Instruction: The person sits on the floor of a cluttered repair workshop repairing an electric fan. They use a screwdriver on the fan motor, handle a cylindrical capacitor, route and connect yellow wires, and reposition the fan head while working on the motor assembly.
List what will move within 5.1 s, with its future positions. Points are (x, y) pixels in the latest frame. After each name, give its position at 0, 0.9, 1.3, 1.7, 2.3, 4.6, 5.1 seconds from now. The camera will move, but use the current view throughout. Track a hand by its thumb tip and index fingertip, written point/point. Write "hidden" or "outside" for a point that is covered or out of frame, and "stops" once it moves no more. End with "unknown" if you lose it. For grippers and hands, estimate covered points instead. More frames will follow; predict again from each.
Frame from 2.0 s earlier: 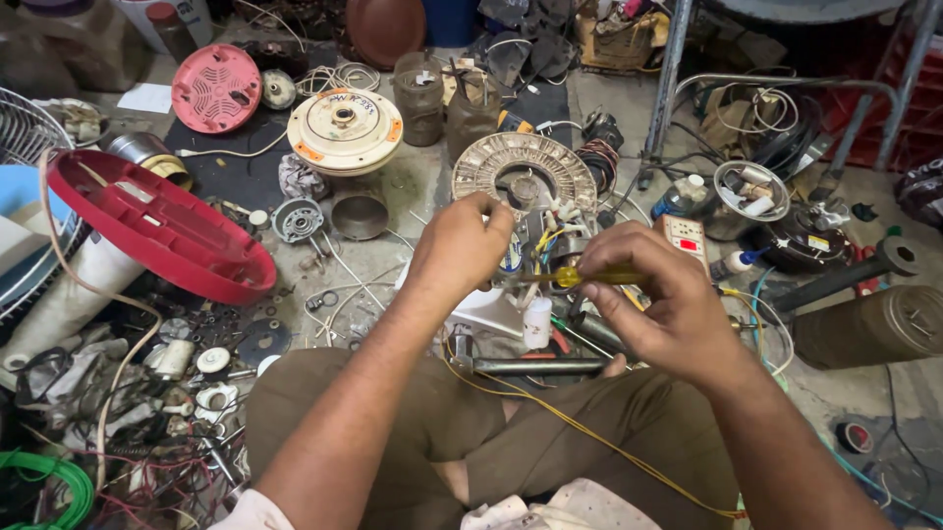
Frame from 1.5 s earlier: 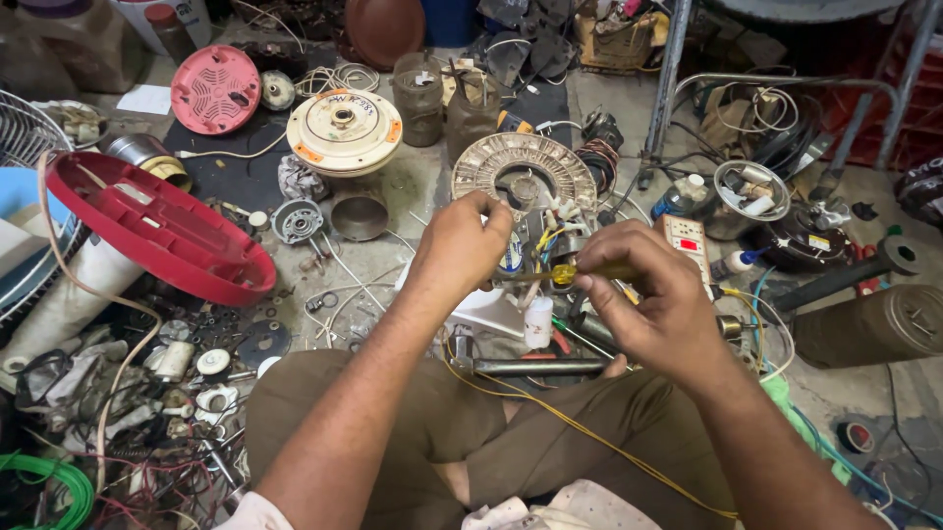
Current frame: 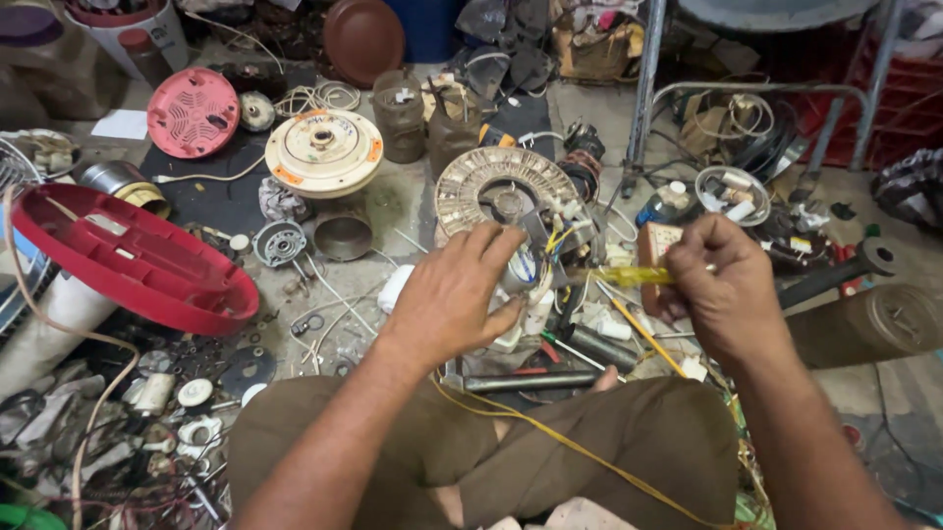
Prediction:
yellow-handled screwdriver: (622, 275) (575, 282) (573, 282) (575, 273) (584, 266) hidden hidden
right hand: (663, 245)/(676, 256) (610, 304)/(589, 277) (610, 303)/(591, 277) (588, 272)/(585, 256) (590, 264)/(589, 233) (585, 274)/(571, 245) (586, 264)/(571, 240)

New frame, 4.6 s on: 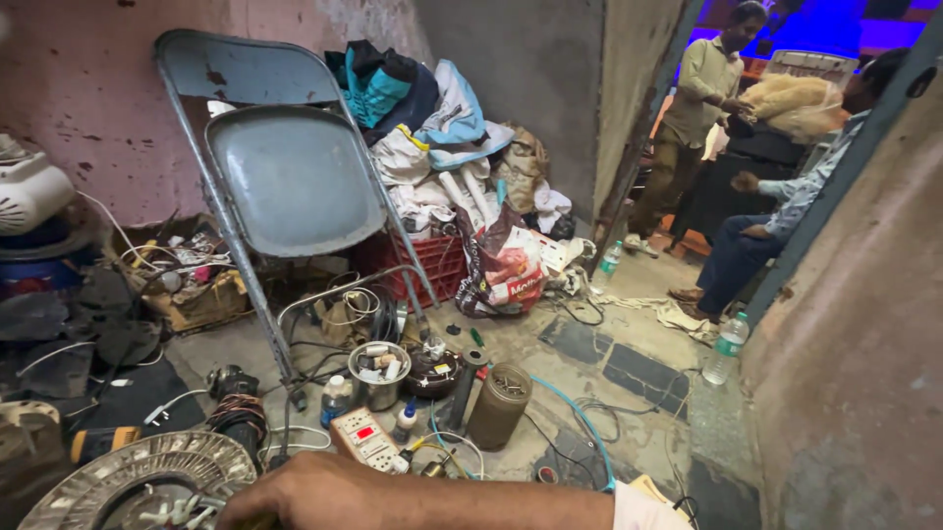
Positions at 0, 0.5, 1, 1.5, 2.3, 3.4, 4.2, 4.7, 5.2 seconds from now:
yellow-handled screwdriver: hidden hidden hidden hidden outside outside outside (266, 513) (264, 487)
fan motor with capacitor and wires: hidden hidden (178, 514) outside outside outside outside outside outside
right hand: outside/(232, 525) outside/(228, 522) outside outside outside outside outside outside/(217, 491) outside/(217, 462)

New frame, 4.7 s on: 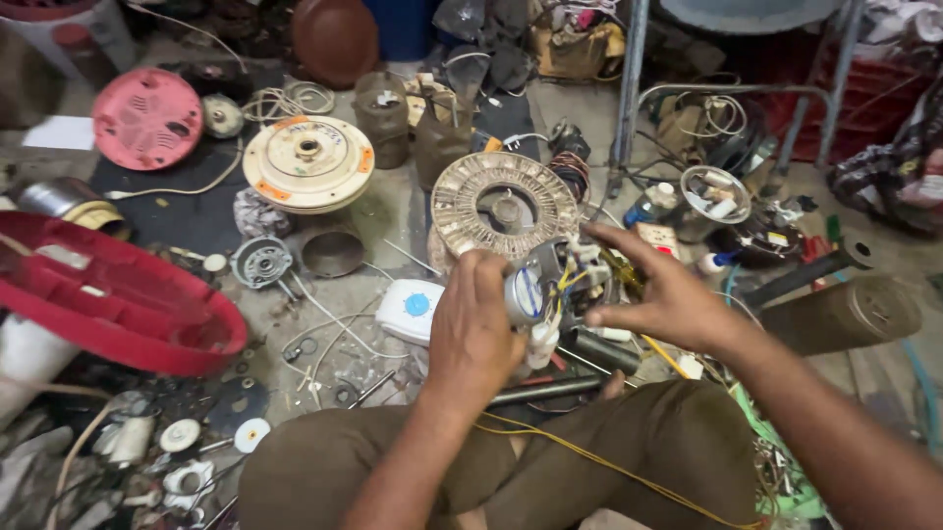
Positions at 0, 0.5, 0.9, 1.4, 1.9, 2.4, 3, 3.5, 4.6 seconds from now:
yellow-handled screwdriver: (622, 269) (622, 247) (621, 244) (625, 242) (635, 224) (644, 216) (626, 213) hidden (551, 201)
fan motor with capacitor and wires: (556, 283) (557, 261) (559, 260) (562, 252) (584, 230) (593, 223) (572, 225) (551, 239) (459, 225)
white plastic fan base: (414, 309) (414, 309) (414, 309) (414, 309) (414, 309) (414, 309) (414, 309) (414, 309) (510, 354)
left hand: (516, 326)/(503, 261) (501, 296)/(503, 278) (478, 281)/(493, 275) (456, 272)/(467, 259) (499, 285)/(501, 264) (519, 267)/(514, 235) (472, 282)/(487, 247) (579, 277)/(545, 169) (487, 216)/(435, 166)
right hand: (589, 317)/(590, 227) (584, 277)/(594, 203) (587, 282)/(595, 205) (588, 269)/(598, 196) (608, 245)/(614, 180) (617, 238)/(613, 192) (594, 241)/(599, 177) (572, 258)/(553, 189) (510, 220)/(500, 203)

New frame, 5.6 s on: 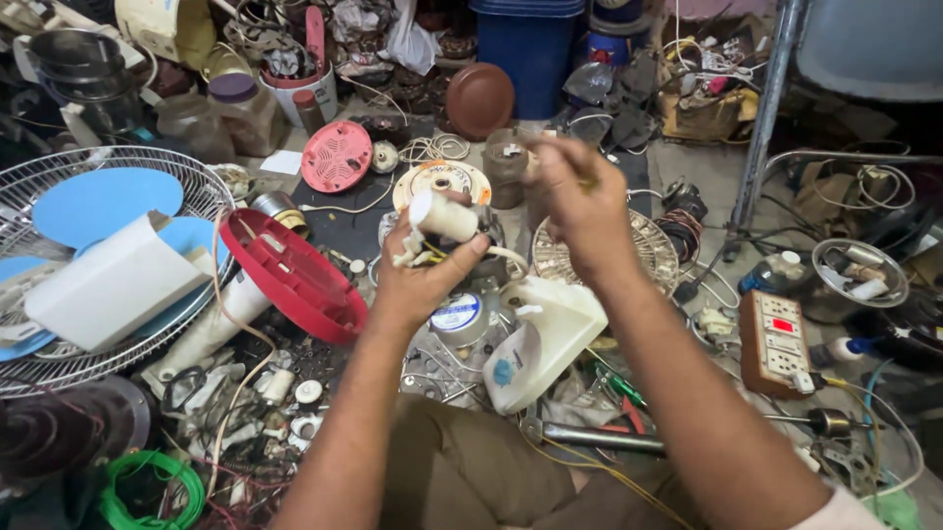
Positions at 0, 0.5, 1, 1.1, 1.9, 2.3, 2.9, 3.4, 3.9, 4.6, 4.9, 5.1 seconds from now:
yellow-handled screwdriver: (584, 180) (541, 252) (530, 250) (525, 250) (517, 269) (487, 281) (499, 280) (509, 279) (483, 260) (480, 259) (502, 256) (518, 258)
fan motor with capacitor and wires: (449, 247) (441, 251) (440, 264) (437, 265) (442, 255) (434, 238) (453, 291) (437, 271) (399, 251) (414, 251) (425, 247) (441, 249)
white plastic fan base: (542, 342) (527, 360) (532, 358) (530, 359) (531, 361) (516, 370) (521, 377) (520, 369) (512, 357) (518, 332) (522, 335) (517, 347)
left hand: (481, 243)/(463, 208) (456, 245)/(448, 209) (436, 285)/(440, 258) (433, 289)/(436, 262) (458, 233)/(443, 212) (468, 191)/(395, 156) (483, 296)/(476, 259) (449, 244)/(445, 228) (406, 228)/(416, 214) (422, 229)/(430, 212) (430, 223)/(433, 209) (451, 257)/(437, 209)
right hand: (537, 166)/(534, 154) (511, 257)/(492, 232) (503, 224)/(485, 218) (502, 212)/(486, 217) (496, 269)/(489, 265) (461, 289)/(464, 283) (432, 247)/(418, 248) (481, 294)/(482, 281) (451, 262)/(453, 248) (459, 268)/(454, 245) (472, 260)/(476, 229) (489, 256)/(493, 247)

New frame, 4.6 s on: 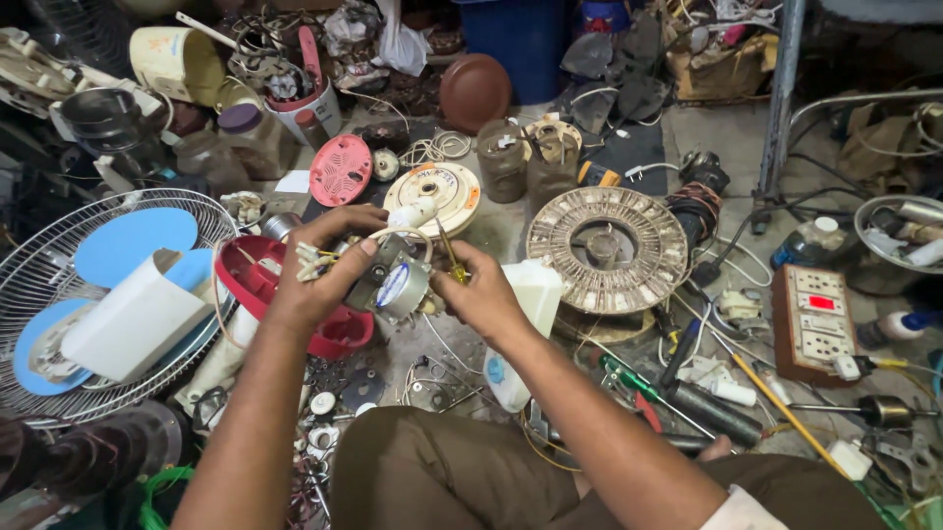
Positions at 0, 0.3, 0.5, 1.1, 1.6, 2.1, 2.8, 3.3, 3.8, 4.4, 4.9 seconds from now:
yellow-handled screwdriver: (455, 266) (476, 262) (490, 263) (516, 249) (526, 253) (554, 245) hidden hidden (538, 275) (502, 324) (504, 325)
fan motor with capacitor and wires: (377, 268) (386, 264) (403, 264) (425, 253) (432, 251) (450, 247) (434, 259) (398, 274) (412, 284) (410, 290) (431, 295)
white plastic fan base: (522, 331) (520, 337) (511, 352) (519, 359) (521, 354) (520, 357) (553, 348) (498, 374) (508, 375) (476, 395) (483, 401)
left hand: (371, 249)/(382, 229) (376, 243)/(385, 226) (405, 273)/(392, 225) (441, 285)/(418, 211) (450, 262)/(400, 199) (472, 259)/(412, 204) (455, 310)/(433, 202) (396, 270)/(379, 226) (394, 283)/(390, 240) (411, 284)/(410, 233) (457, 320)/(428, 271)
right hand: (433, 278)/(429, 254) (443, 269)/(446, 236) (459, 264)/(463, 254) (486, 263)/(498, 253) (494, 268)/(499, 236) (511, 258)/(530, 240) (447, 326)/(448, 311) (512, 272)/(512, 244) (505, 263)/(503, 233) (450, 329)/(442, 290) (448, 360)/(454, 262)

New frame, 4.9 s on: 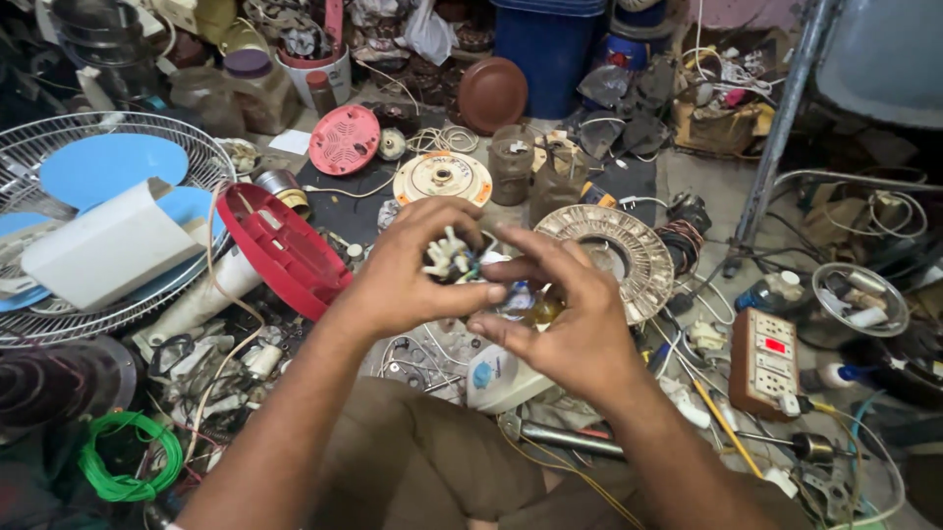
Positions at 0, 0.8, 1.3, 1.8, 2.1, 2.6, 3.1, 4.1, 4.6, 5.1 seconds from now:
yellow-handled screwdriver: (547, 306) (453, 233) (523, 237) (535, 261) (543, 275) (571, 329) (596, 377) (630, 386) stops
fan motor with capacitor and wires: (474, 268) (372, 259) (453, 311) (487, 237) (486, 232) (490, 226) (483, 195) (489, 189) stops
white plastic fan base: (508, 375) (496, 346) (539, 354) (526, 353) (524, 357) (519, 356) (524, 327) (528, 330) stops
left hand: (490, 297)/(469, 246) (370, 263)/(376, 236) (450, 339)/(462, 296) (504, 227)/(471, 207) (505, 219)/(474, 195) (509, 214)/(476, 181) (512, 185)/(476, 155) (519, 169)/(472, 134) stops
right hand: (484, 331)/(510, 239) (428, 239)/(424, 233) (487, 251)/(484, 242) (499, 293)/(501, 272) (508, 286)/(506, 272) (503, 278)/(505, 264) (598, 371)/(594, 361) (600, 378)/(597, 373) stops

